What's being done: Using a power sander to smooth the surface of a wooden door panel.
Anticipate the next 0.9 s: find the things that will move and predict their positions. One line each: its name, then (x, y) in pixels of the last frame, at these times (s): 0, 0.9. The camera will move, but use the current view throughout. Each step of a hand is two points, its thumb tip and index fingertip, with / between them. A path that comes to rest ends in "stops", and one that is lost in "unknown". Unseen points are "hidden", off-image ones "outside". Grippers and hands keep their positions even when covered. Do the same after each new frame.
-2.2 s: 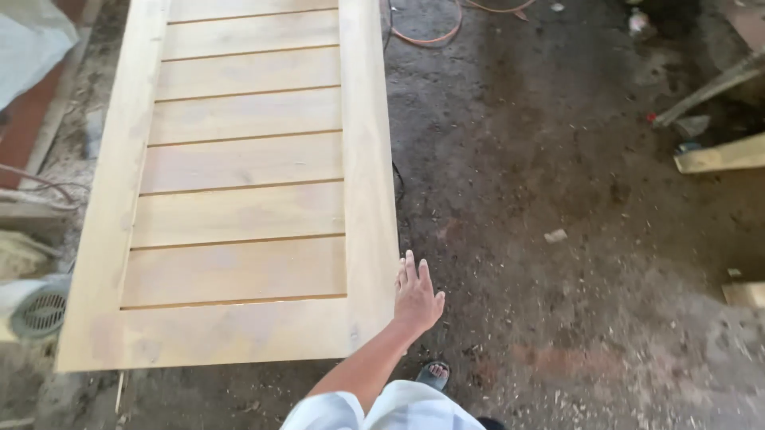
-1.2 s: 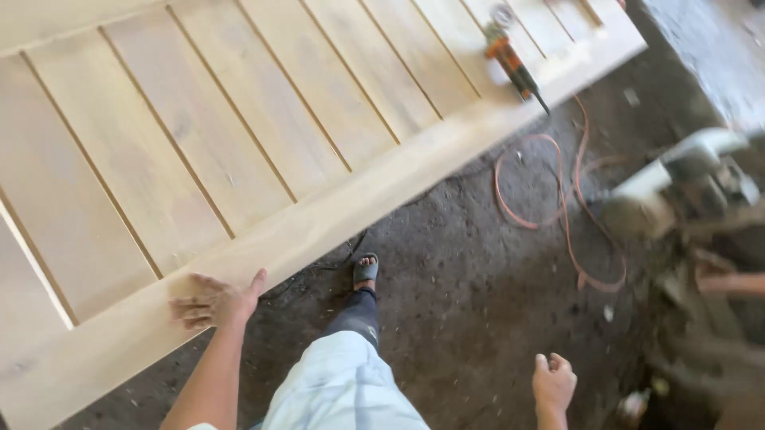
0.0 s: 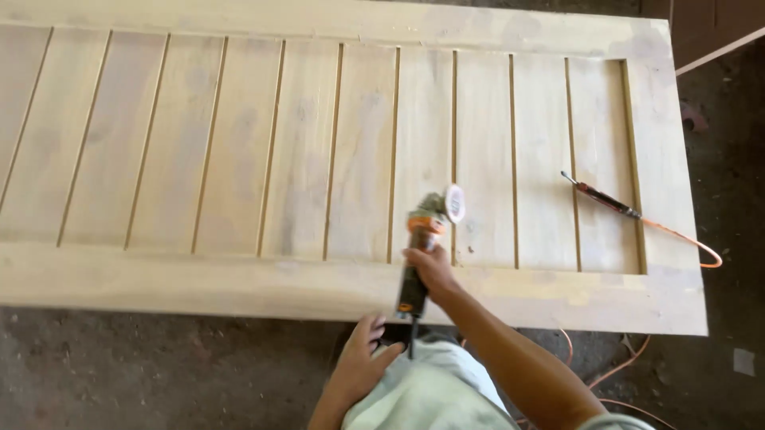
orange and grey corded power sander: (423, 236) outside
left hand: (390, 341)/(373, 313) outside
right hand: (406, 249)/(412, 243) outside/(528, 417)

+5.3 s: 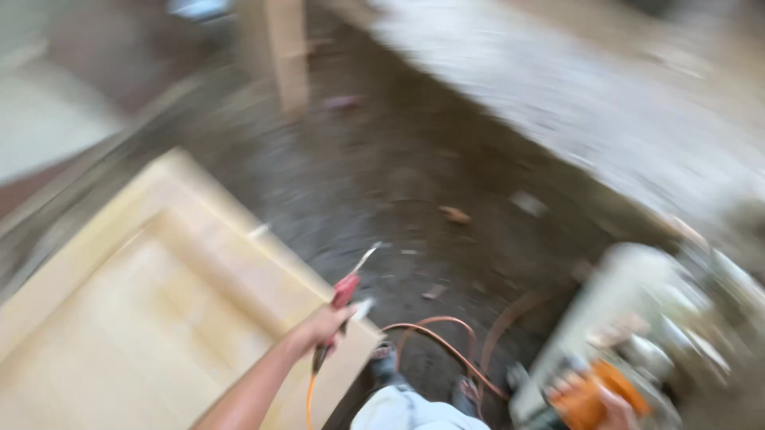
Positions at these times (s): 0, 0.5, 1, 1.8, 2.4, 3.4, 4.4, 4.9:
orange and grey corded power sander: (588, 400) outside outside outside (647, 420) (395, 133) (273, 174) (239, 190)
red air blow gun with orange hose: (339, 301) (661, 380) outside outside stops
left hand: (355, 306)/(348, 322) (661, 396)/(654, 379) outside outside (464, 395)/(465, 381) (435, 201)/(417, 200) (347, 226)/(330, 230) (318, 236)/(307, 244)
right hand: (569, 426)/(550, 406) outside outside outside (649, 411)/(632, 394) (396, 116)/(390, 127) (261, 166)/(261, 179) (223, 185)/(229, 195)

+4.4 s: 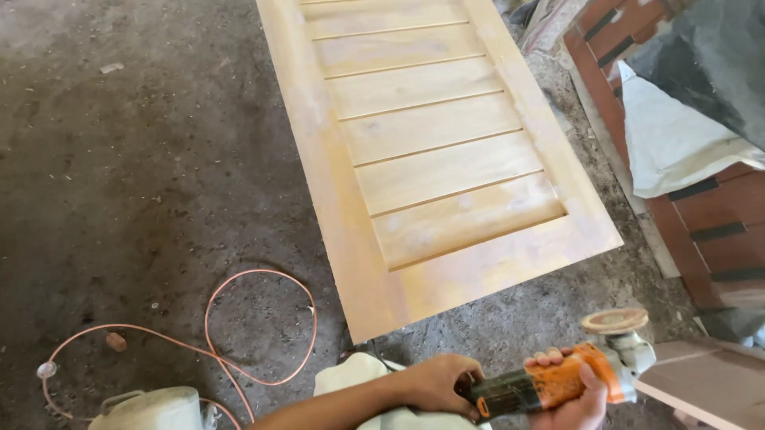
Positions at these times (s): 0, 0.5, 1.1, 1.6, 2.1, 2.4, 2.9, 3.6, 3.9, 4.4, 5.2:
orange and grey corded power sander: (571, 379) (568, 329) (563, 304) (493, 293) (449, 262) (412, 226) (408, 229) (431, 225) (426, 231) (427, 227) (498, 204)
left hand: (474, 420)/(477, 389) (479, 376)/(475, 352) (222, 331)/(217, 331) (330, 236)/(332, 236) (394, 237)/(390, 251) (413, 229)/(416, 244) (409, 226)/(419, 242) (433, 219)/(442, 230) (429, 229)/(434, 240) (432, 227)/(440, 237) (506, 201)/(507, 213)
right hand: (586, 369)/(569, 354) (582, 316)/(566, 311) (567, 286)/(555, 285) (480, 303)/(490, 306) (437, 272)/(459, 267) (402, 240)/(426, 233) (409, 245)/(425, 236) (432, 239)/(447, 233) (423, 243)/(437, 233) (434, 236)/(442, 224) (504, 215)/(511, 206)

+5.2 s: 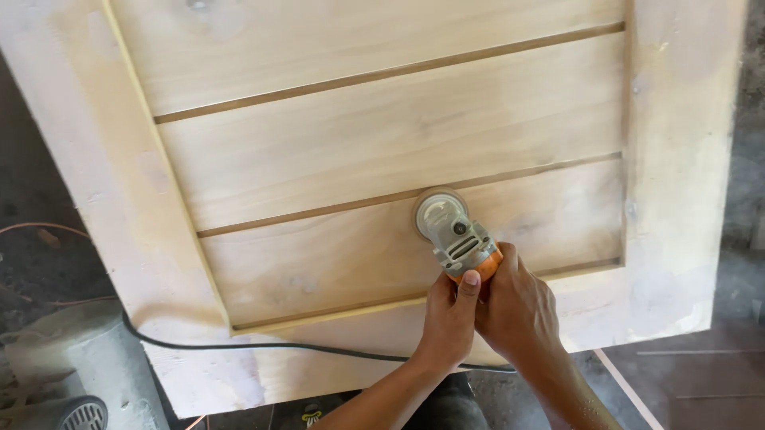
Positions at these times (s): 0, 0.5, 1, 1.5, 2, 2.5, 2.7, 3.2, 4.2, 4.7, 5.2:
orange and grey corded power sander: (466, 248) (554, 241) (605, 234) (606, 259) (590, 294) (466, 305) (412, 311) (293, 329) (297, 329) (416, 319) (503, 300)
left hand: (472, 271)/(483, 263) (570, 263)/(561, 265) (630, 249)/(594, 262) (635, 278)/(598, 281) (616, 318)/(584, 317) (470, 334)/(471, 328) (405, 345)/(420, 335) (280, 362)/(315, 349) (290, 361)/(324, 343) (416, 349)/(430, 338) (512, 331)/(512, 321)
right hand: (468, 278)/(494, 253) (541, 267)/(573, 255) (582, 261)/(615, 257) (571, 281)/(608, 284) (556, 317)/(595, 315) (451, 335)/(489, 313) (405, 339)/(440, 314) (293, 360)/(324, 329) (303, 354)/(329, 324) (409, 351)/(441, 319) (484, 334)/(528, 307)

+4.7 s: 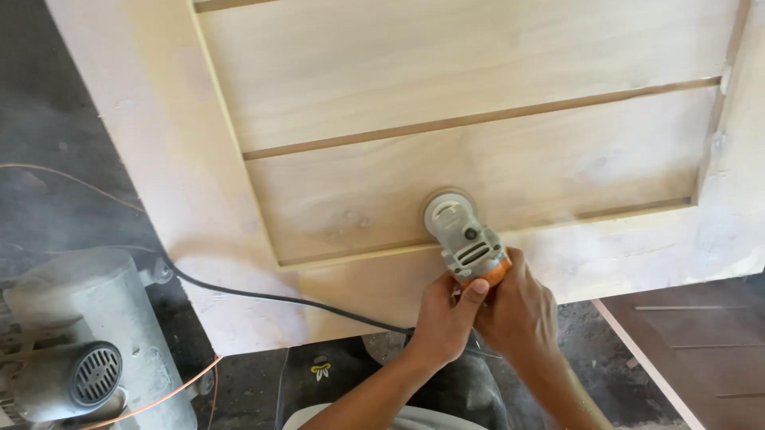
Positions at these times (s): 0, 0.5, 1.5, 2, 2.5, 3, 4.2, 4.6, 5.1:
orange and grey corded power sander: (473, 254) (565, 237) (372, 243) (419, 257) (553, 245) (646, 225) (680, 220) (604, 225) (398, 226)
left hand: (483, 281)/(486, 275) (589, 262)/(574, 258) (372, 266)/(397, 257) (425, 282)/(444, 271) (576, 267)/(567, 268) (693, 241)/(648, 252) (726, 232)/(659, 256) (631, 244)/(591, 260) (397, 254)/(407, 252)
right hand: (465, 287)/(499, 255) (539, 272)/(585, 245) (375, 274)/(406, 244) (421, 294)/(450, 254) (538, 278)/(576, 248) (612, 253)/(657, 242) (642, 244)/(677, 242) (574, 251)/(606, 246) (381, 257)/(423, 240)

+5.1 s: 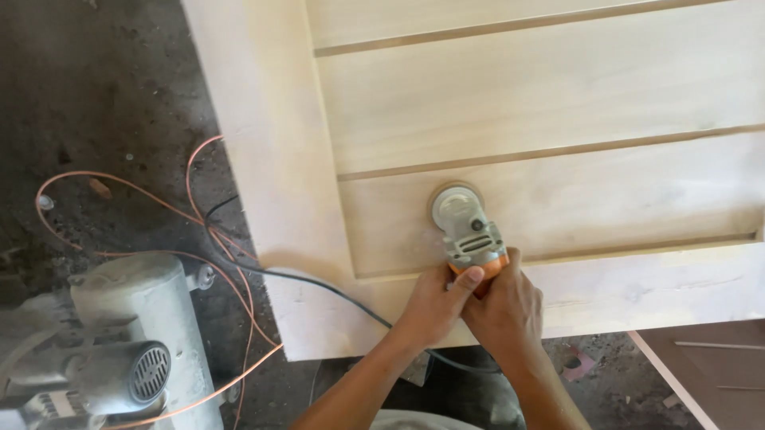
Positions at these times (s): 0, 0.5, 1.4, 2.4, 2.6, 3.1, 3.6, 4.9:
orange and grey corded power sander: (475, 245) (436, 256) (699, 236) (478, 217) (410, 224) (478, 237) (640, 218) (513, 206)
left hand: (480, 271)/(479, 270) (440, 281)/(461, 270) (747, 251)/(704, 252) (485, 242)/(483, 246) (415, 248)/(434, 247) (487, 260)/(499, 248) (662, 241)/(644, 242) (525, 223)/(514, 245)
right hand: (457, 274)/(496, 259) (439, 289)/(467, 259) (669, 263)/(706, 252) (459, 258)/(500, 234) (399, 264)/(434, 234) (482, 271)/(509, 239) (628, 248)/(661, 232) (488, 245)/(529, 226)

